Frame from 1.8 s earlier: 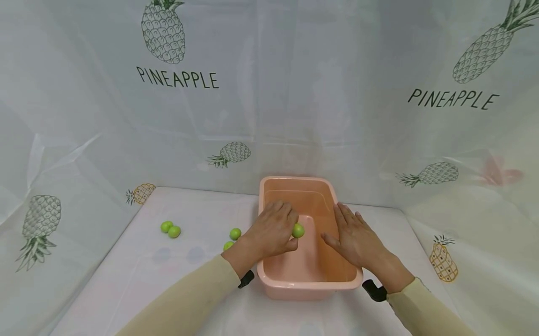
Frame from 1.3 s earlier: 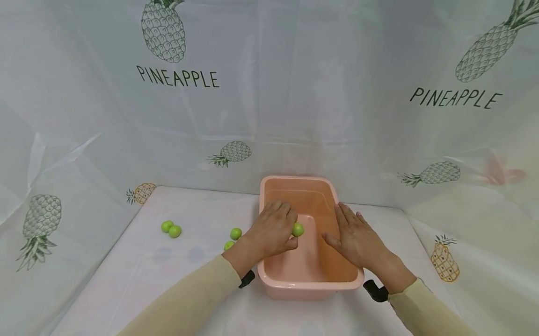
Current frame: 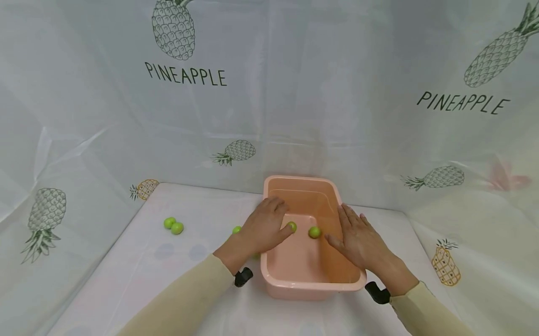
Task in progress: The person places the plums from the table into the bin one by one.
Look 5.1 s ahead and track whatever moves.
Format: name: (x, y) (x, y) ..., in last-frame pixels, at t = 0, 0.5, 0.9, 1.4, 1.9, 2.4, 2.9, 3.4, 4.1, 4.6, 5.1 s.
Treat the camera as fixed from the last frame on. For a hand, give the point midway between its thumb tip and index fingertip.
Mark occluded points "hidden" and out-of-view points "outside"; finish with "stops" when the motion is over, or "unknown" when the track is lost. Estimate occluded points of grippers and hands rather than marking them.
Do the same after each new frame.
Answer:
green plum: (169, 223) (169, 223) (169, 223) (169, 223) (171, 223) (168, 214) (169, 205) (176, 195) (235, 189) (272, 201) (296, 226)
left hand: (289, 218) (227, 205) (174, 209) (166, 217) (166, 223) (160, 214) (159, 207) (167, 197) (230, 191) (268, 203) (293, 230)

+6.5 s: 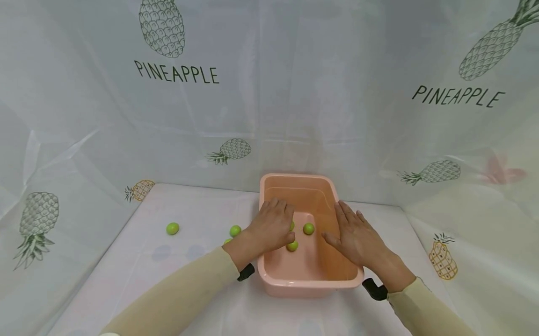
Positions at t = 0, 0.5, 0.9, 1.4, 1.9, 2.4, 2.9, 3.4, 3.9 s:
green plum: (173, 229) (173, 229) (173, 229) (173, 229) (173, 229) (173, 227) (174, 228) (179, 215) (180, 206)
left hand: (292, 226) (289, 223) (274, 210) (222, 205) (174, 210) (168, 226) (167, 230) (170, 219) (173, 210)

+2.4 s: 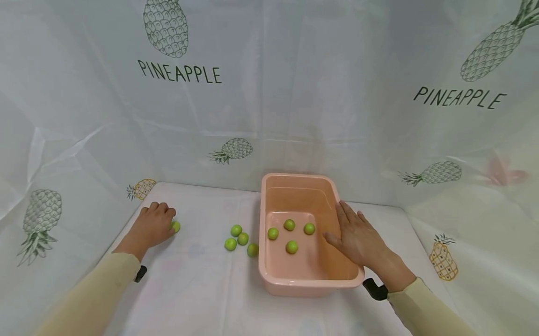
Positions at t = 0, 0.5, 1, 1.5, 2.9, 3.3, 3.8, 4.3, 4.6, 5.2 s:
green plum: (175, 226) (175, 227) (180, 214) (182, 205) (222, 186) (246, 189) (277, 205) (293, 230) (295, 234) (279, 259)
left hand: (169, 225) (168, 229) (171, 217) (175, 209) (216, 188) (239, 192) (271, 209) (291, 237) (292, 241) (282, 237)

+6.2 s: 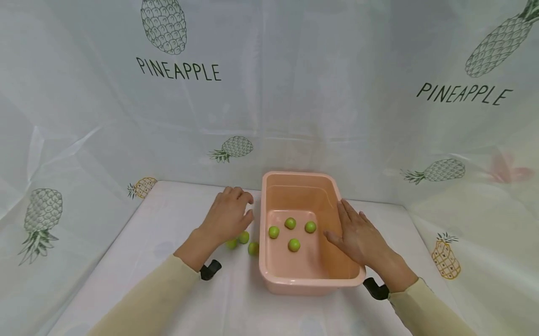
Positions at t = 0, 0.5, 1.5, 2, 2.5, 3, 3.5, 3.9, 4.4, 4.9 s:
green plum: (232, 245) (232, 245) (232, 243) (229, 234) (224, 206) (233, 193) (247, 186) (272, 195) (296, 216) (296, 229)
left hand: (250, 210) (228, 234) (229, 245) (225, 237) (218, 208) (226, 193) (240, 187) (265, 196) (289, 218) (290, 233)

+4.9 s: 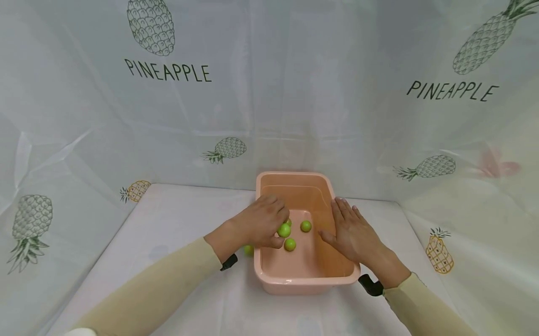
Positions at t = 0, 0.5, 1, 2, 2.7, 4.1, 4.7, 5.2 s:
green plum: (284, 230) (283, 230) (303, 235) stops
green plum: (231, 230) (231, 230) (231, 230) (231, 230) (231, 230) (227, 212) (220, 198) (223, 188)
left hand: (285, 233) (282, 235) (281, 233) (246, 201) (223, 225) (223, 212) (217, 198) (221, 187)

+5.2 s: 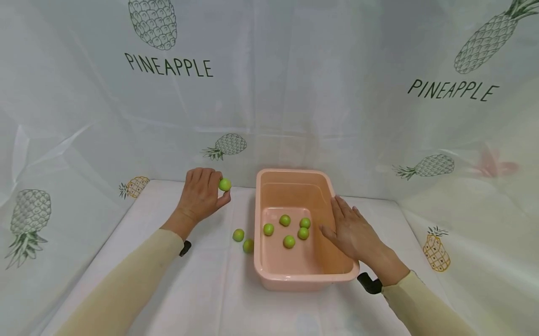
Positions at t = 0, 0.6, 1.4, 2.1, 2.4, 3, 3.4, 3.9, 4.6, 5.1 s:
green plum: (225, 185) (261, 197) (280, 222) (274, 256) stops
green plum: (238, 235) (238, 235) (238, 235) (238, 235) (238, 235) (238, 235) (238, 235) (238, 235) (239, 237) (219, 231)
left hand: (221, 185) (260, 201) (280, 228) (278, 228) (278, 226) (272, 217) (243, 205) (230, 228) (235, 239) (213, 235)

